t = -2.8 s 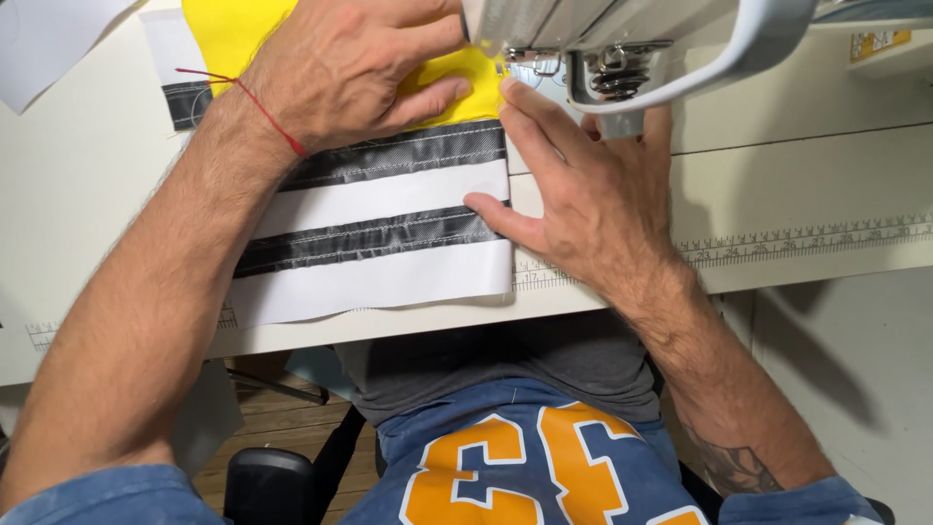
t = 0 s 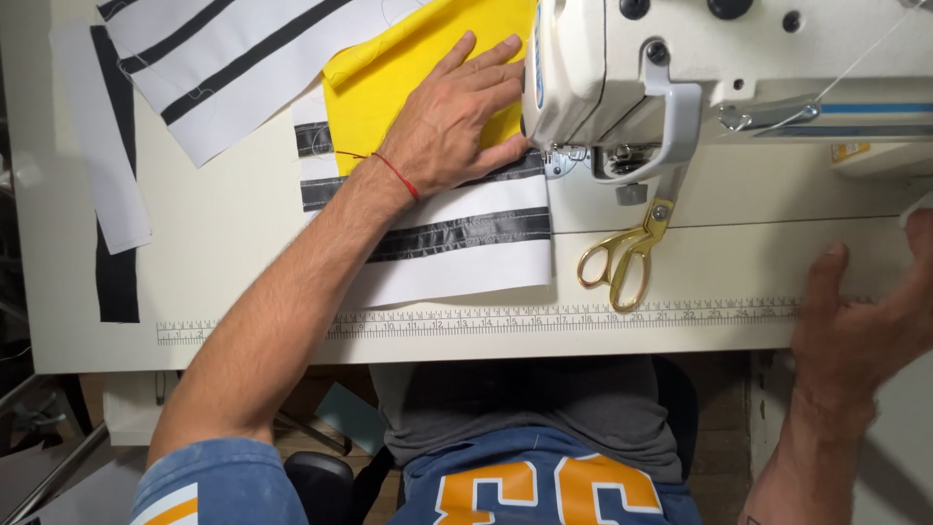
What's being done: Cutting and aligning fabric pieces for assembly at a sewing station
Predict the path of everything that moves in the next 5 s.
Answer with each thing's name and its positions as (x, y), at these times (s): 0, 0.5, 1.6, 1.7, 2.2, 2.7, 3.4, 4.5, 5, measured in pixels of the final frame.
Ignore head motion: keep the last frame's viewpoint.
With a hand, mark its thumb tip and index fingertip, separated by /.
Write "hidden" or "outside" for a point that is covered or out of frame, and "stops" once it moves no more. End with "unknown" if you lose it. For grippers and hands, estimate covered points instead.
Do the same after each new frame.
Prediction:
striped fabric panel with yellow pocket: (426, 153) (427, 156) (380, 190) (349, 216) (313, 247) (327, 299) (340, 303) (332, 308) (358, 326)
gold-handled scissors: (652, 226) (652, 226) (594, 348) (585, 342) (465, 239) (548, 257) (533, 308) (687, 226) (687, 226)
left hand: (533, 142)/(534, 90) (537, 149)/(532, 108) (436, 165)/(400, 167) (401, 183)/(361, 184) (332, 214)/(322, 224) (360, 299)/(330, 283) (412, 49)/(406, 72) (253, 349)/(196, 320) (257, 368)/(173, 318)
right hand: (847, 253)/(916, 218) (638, 300)/(644, 257) (636, 394)/(603, 352) (617, 384)/(565, 348) (487, 250)/(466, 282) (571, 297)/(554, 306) (578, 347)/(540, 356) (251, 215)/(204, 166) (271, 263)/(254, 244)

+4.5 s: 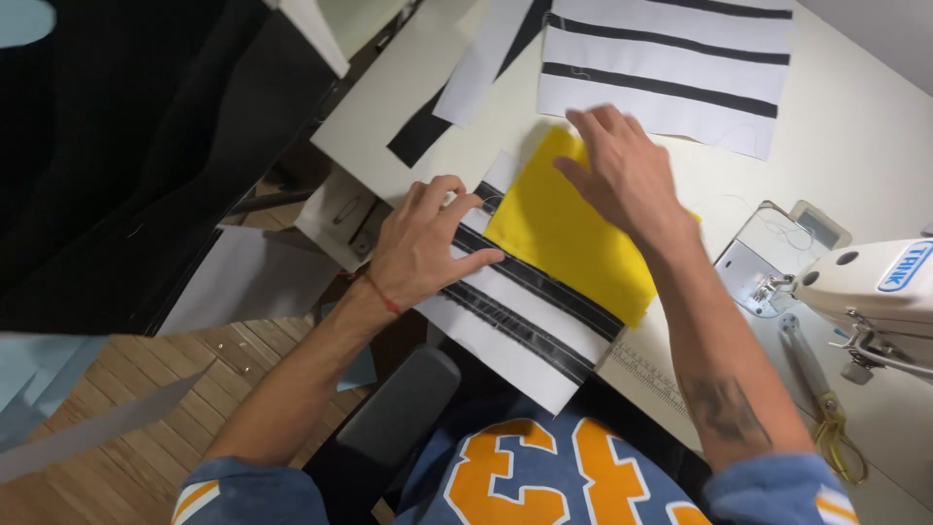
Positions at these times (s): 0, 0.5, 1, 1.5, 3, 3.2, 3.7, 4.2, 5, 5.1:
striped fabric panel with yellow pocket: (542, 270) (536, 293) (585, 161) (590, 168) (571, 262) (583, 247) (581, 206) (633, 202) (588, 250) (572, 263)
left hand: (502, 257)/(475, 207) (471, 266)/(468, 195) unknown
right hand: (564, 176)/(569, 127) (546, 214)/(542, 192) (656, 152)/(656, 99) (696, 134)/(706, 94) (644, 292)/(609, 277) (686, 308)/(616, 266) (677, 276)/(676, 251) (737, 251)/(728, 226) (734, 254)/(786, 204) (735, 257)/(789, 221)

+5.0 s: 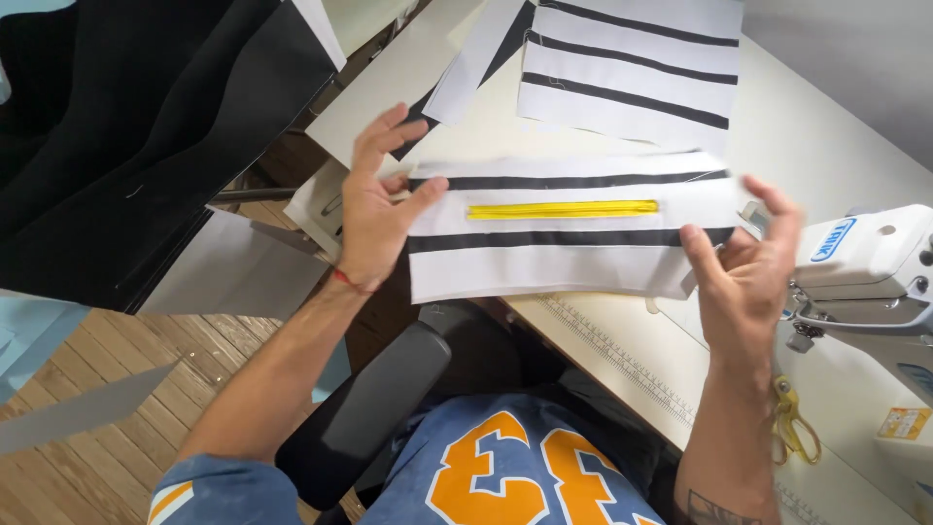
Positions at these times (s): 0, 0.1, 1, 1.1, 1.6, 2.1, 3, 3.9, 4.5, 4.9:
striped fabric panel with yellow pocket: (566, 226) (551, 236) (557, 185) (560, 184) (679, 249) (682, 269) (537, 221) (605, 210) (668, 223) (650, 247)
left hand: (447, 179)/(427, 132) (425, 175)/(424, 160) (396, 169)/(414, 152) (397, 165)/(417, 151) (601, 382)/(609, 377) (664, 295)/(671, 187) (368, 182)/(486, 212) (637, 142)/(665, 111) (632, 234)/(626, 200) (663, 290)/(650, 246)
right hand: (693, 225)/(735, 182) (693, 227)/(738, 193) (734, 194)/(714, 175) (736, 189)/(717, 170) (743, 91)/(710, 89) (621, 84)/(606, 77) (589, 52)/(592, 64) (685, 165)/(694, 149) (734, 230)/(770, 217) (746, 287)/(779, 267)

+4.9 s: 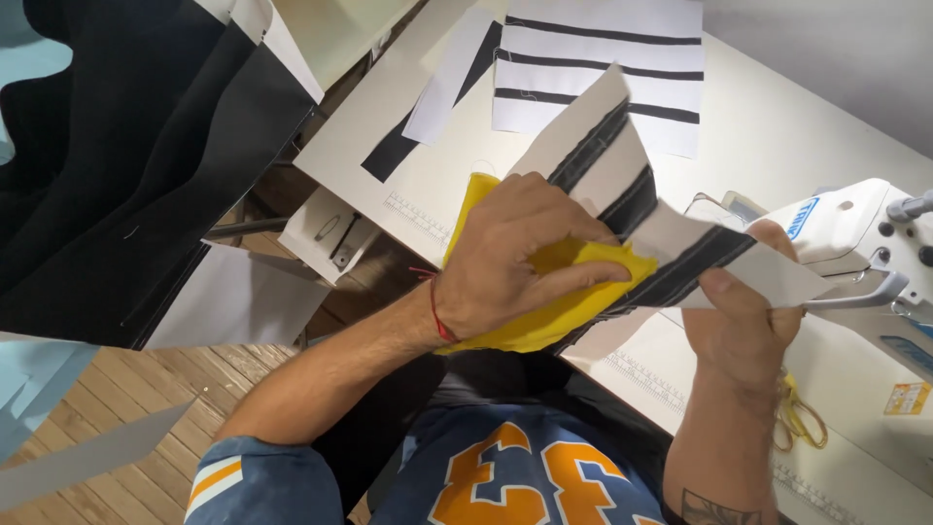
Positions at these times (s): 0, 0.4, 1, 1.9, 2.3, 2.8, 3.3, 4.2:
striped fabric panel with yellow pocket: (612, 241) (602, 274) (585, 280) (626, 298) (649, 329) (644, 321) (660, 318) (644, 324)
left hand: (622, 279)/(606, 238) (620, 282)/(609, 265) (642, 318)/(624, 325) (676, 372)/(670, 369) (686, 364)/(700, 364) (683, 386)/(683, 395) (705, 351)/(697, 339) (586, 325)/(580, 310)
right hand: (711, 271)/(739, 248) (665, 282)/(697, 251) (614, 352)/(667, 295) (684, 367)/(690, 364) (719, 353)/(706, 362) (706, 374)/(699, 376) (655, 354)/(696, 315) (707, 363)/(712, 347)

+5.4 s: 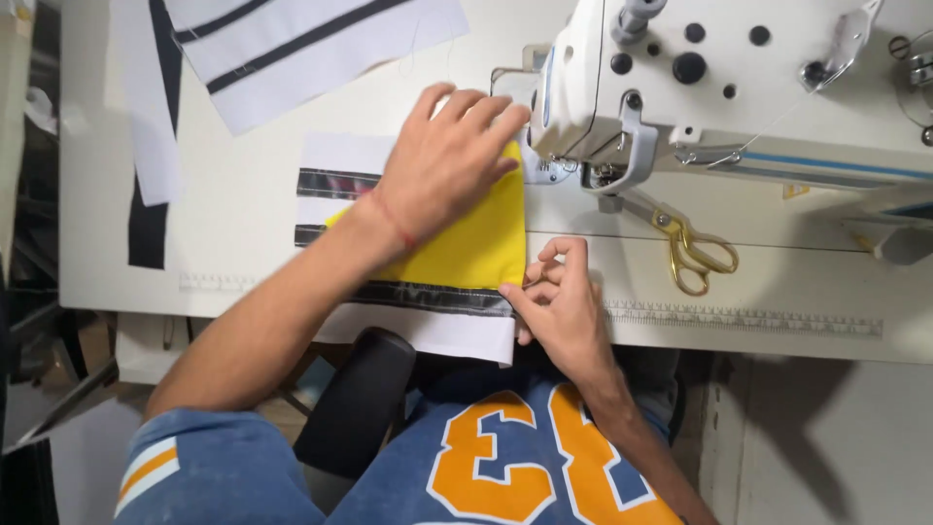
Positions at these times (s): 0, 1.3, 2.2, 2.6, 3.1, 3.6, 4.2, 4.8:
striped fabric panel with yellow pocket: (423, 248) (432, 275) (437, 269) (443, 264) (442, 257) (436, 241) stops
left hand: (509, 165)/(518, 125) (381, 190)/(358, 184) (527, 278)/(549, 204) (529, 274)/(547, 192) (531, 271)/(547, 189) (529, 249)/(546, 168) stops
right hand: (505, 284)/(542, 264) (519, 329)/(549, 301) (520, 330)/(543, 299) (524, 333)/(553, 292) (524, 322)/(528, 278) (524, 304)/(527, 256) (527, 299)/(528, 249) (521, 308)/(527, 249)

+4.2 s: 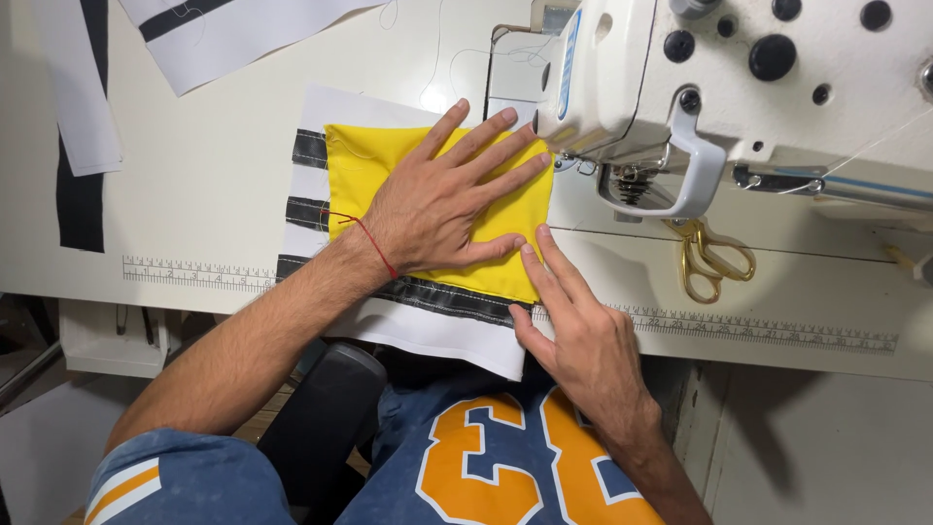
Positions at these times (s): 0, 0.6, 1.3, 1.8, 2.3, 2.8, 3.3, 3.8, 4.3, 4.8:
striped fabric panel with yellow pocket: (415, 233) (415, 237) (413, 244) (413, 244) (413, 240) (416, 236) (420, 233) (431, 227) (435, 229) (422, 238)
left hand: (526, 245)/(550, 156) (524, 248)/(551, 163) (520, 252)/(548, 168) (517, 253)/(545, 170) (519, 250)/(549, 167) (519, 241)/(549, 194) (501, 262)/(525, 247) (505, 277)/(522, 262) stops

